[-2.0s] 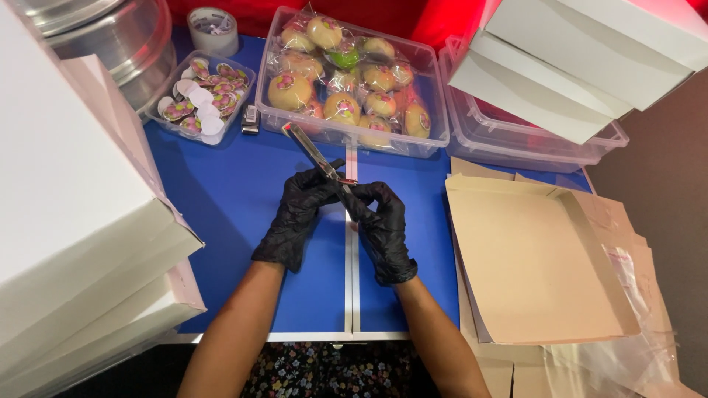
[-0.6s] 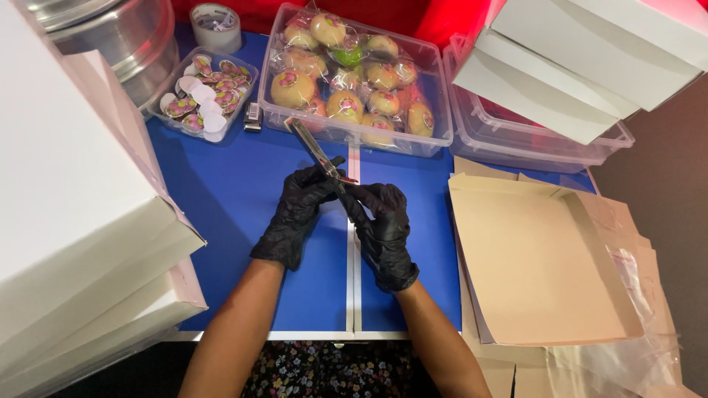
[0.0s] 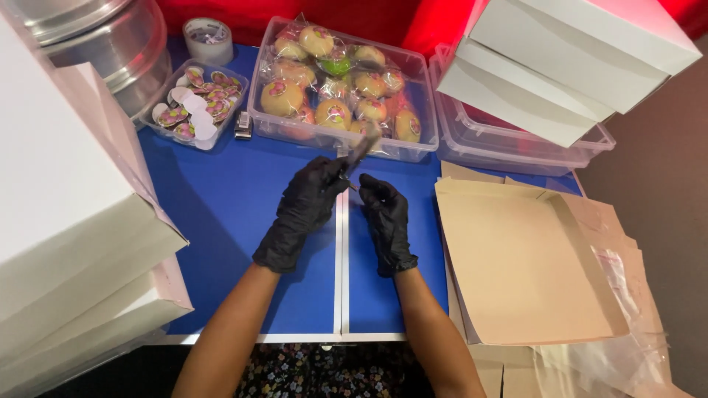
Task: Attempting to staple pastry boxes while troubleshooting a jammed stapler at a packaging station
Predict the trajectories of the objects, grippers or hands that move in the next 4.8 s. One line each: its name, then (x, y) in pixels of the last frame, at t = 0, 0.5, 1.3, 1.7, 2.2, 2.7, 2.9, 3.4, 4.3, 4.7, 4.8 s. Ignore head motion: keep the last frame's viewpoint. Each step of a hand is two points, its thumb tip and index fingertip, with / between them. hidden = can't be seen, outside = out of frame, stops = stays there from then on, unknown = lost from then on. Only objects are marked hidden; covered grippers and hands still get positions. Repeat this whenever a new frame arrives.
red and silver stapler: (348, 168) (336, 188) (331, 185) (332, 188) (335, 189) (335, 198) (334, 201) (337, 200) (335, 195) stops
left hand: (351, 180)/(349, 161) (330, 184)/(333, 179) (329, 182)/(327, 172) (334, 180)/(332, 170) (338, 181)/(336, 169) (346, 185)/(343, 173) (347, 198)/(339, 183) (340, 185)/(339, 174) (337, 184)/(338, 172) (330, 182)/(331, 172) (330, 182)/(331, 173)
right hand: (359, 189)/(362, 178) (346, 192)/(353, 177) (331, 201)/(336, 201) (336, 199)/(337, 198) (335, 206)/(343, 200) (349, 211)/(348, 196) (336, 225)/(338, 204) (341, 223)/(342, 207) (353, 193)/(352, 193) (358, 206)/(373, 202) (364, 206)/(384, 201)

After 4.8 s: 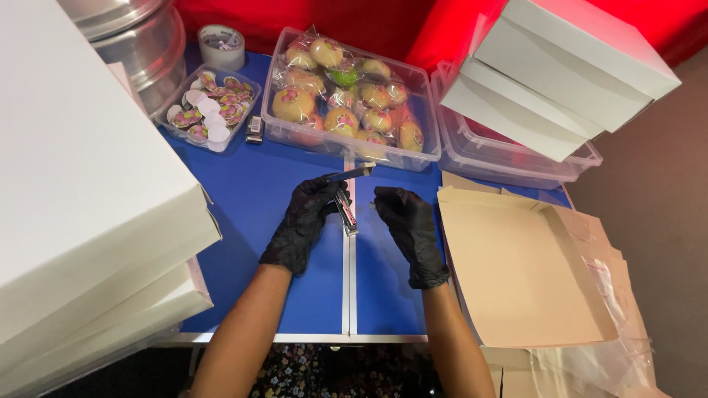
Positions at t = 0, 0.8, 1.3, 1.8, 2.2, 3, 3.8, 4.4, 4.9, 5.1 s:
red and silver stapler: (342, 196) (350, 202) (353, 206) (352, 203) (356, 207) (365, 214) (365, 210) (371, 203) (366, 211) (377, 207)
left hand: (339, 186)/(339, 177) (351, 193)/(349, 189) (355, 195)/(354, 191) (354, 197)/(354, 192) (357, 199)/(356, 192) (371, 208)/(365, 202) (376, 223)/(373, 203) (371, 226)/(365, 180) (361, 218)/(356, 189) (379, 236)/(379, 191)
right hand: (373, 209)/(393, 205) (371, 214)/(360, 206) (369, 227)/(363, 212) (371, 236)/(370, 219) (383, 218)/(370, 216) (371, 238)/(371, 224) (368, 232)/(370, 217) (356, 222)/(360, 212) (365, 241)/(365, 234) (379, 208)/(395, 165)

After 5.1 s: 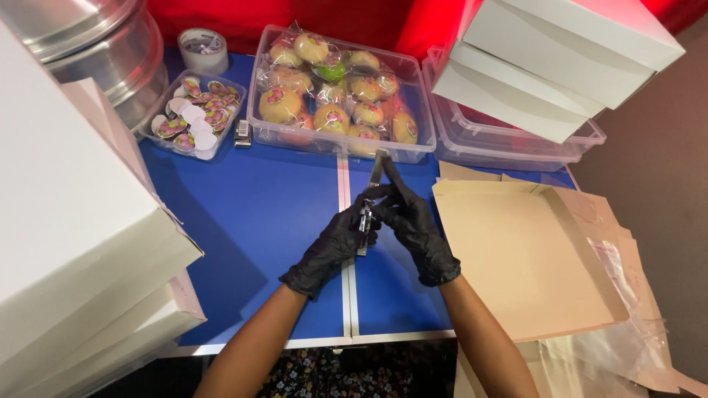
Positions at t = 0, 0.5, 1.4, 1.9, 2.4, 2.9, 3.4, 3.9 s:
red and silver stapler: (368, 206) (363, 203) (366, 215) (370, 210) (346, 202) (324, 194) (321, 193) (317, 189)
small strip of staples: (375, 208) (375, 208) (375, 208) (375, 208) (375, 208) (375, 208) (364, 232) (364, 237)
left hand: (373, 235)/(371, 187) (374, 230)/(369, 190) (381, 240)/(369, 200) (379, 237)/(373, 206) (354, 205)/(345, 196) (335, 193)/(335, 183) (335, 192)/(335, 182) (334, 187)/(334, 178)
right hand: (369, 206)/(383, 160) (366, 229)/(357, 222) (372, 239)/(370, 227) (376, 194)/(382, 193) (380, 172)/(381, 164) (375, 211)/(377, 206) (366, 237)/(365, 224) (361, 239)/(368, 233)

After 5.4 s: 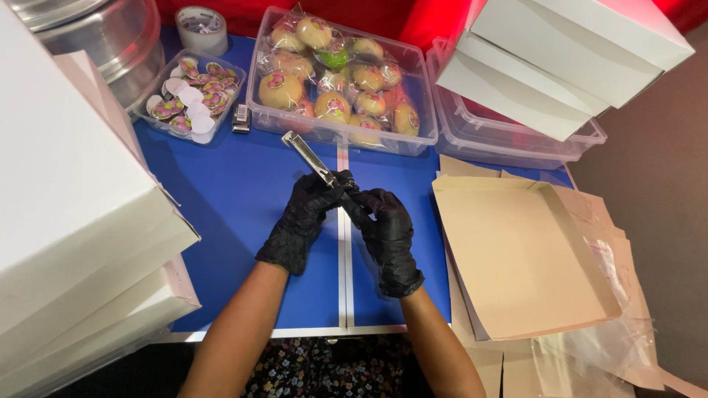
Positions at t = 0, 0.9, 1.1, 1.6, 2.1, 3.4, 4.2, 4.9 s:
red and silver stapler: (330, 180) (324, 180) (325, 180) (323, 179) (326, 180) (339, 184) (344, 188) (345, 188)
left hand: (352, 189)/(344, 173) (341, 184)/(333, 170) (343, 185)/(335, 170) (347, 182)/(339, 167) (348, 180)/(339, 171) (355, 184)/(352, 173) (360, 189)/(361, 181) (364, 190)/(362, 179)
right hand: (347, 203)/(349, 198) (338, 198)/(350, 186) (338, 202)/(350, 190) (391, 191)/(380, 173) (350, 203)/(365, 183) (368, 205)/(361, 194) (365, 215)/(363, 193) (368, 221)/(365, 198)

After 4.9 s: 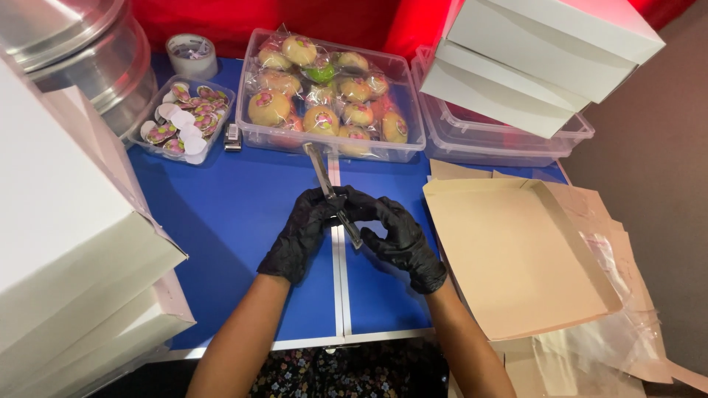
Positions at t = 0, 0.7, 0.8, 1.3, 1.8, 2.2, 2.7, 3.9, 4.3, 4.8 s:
red and silver stapler: (332, 197) (336, 199) (335, 198) (330, 198) (298, 202) (334, 201) (340, 205) (340, 194) (311, 192) (305, 190)
left hand: (352, 198)/(349, 186) (356, 200)/(353, 187) (354, 204)/(354, 187) (351, 204)/(353, 184) (309, 200)/(309, 187) (350, 207)/(356, 191) (362, 217)/(361, 205) (361, 199)/(358, 191) (327, 196)/(326, 184) (322, 190)/(320, 178)
right hand: (355, 227)/(350, 205) (352, 237)/(369, 193) (349, 237)/(355, 195) (363, 230)/(382, 191) (353, 250)/(382, 206) (343, 245)/(366, 203) (345, 252)/(358, 216) (362, 235)/(371, 206) (344, 240)/(343, 215) (343, 258)/(349, 241)

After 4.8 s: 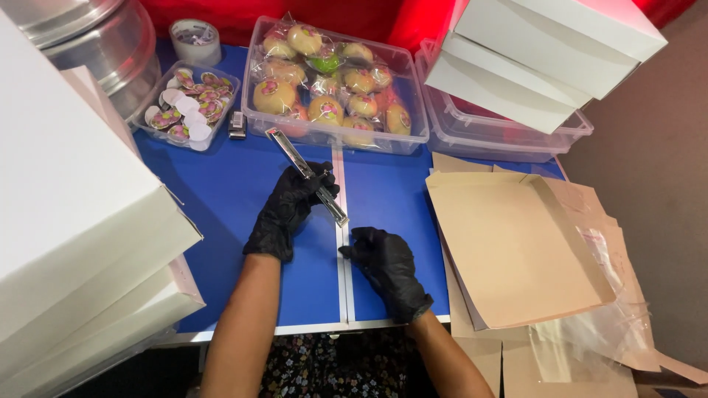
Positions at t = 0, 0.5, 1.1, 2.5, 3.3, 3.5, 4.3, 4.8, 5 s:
red and silver stapler: (309, 178) (315, 179) (304, 177) (318, 182) (317, 182) (316, 183) (329, 195) stops
small strip of staples: hidden (341, 233) (351, 206) hidden hidden hidden hidden hidden hidden
left hand: (326, 178)/(324, 166) (335, 182)/(335, 167) (320, 178)/(321, 161) (336, 189)/(340, 171) (336, 190)/(341, 170) (335, 192)/(341, 172) (339, 207)/(346, 188) (343, 208)/(353, 190) (344, 212)/(348, 195)
right hand: (346, 245)/(352, 229) (336, 248)/(343, 228) (344, 211)/(362, 202) (328, 206)/(347, 182) (340, 203)/(362, 172) (354, 204)/(371, 175) (354, 211)/(355, 197) (359, 218)/(365, 197) (359, 218)/(366, 195)

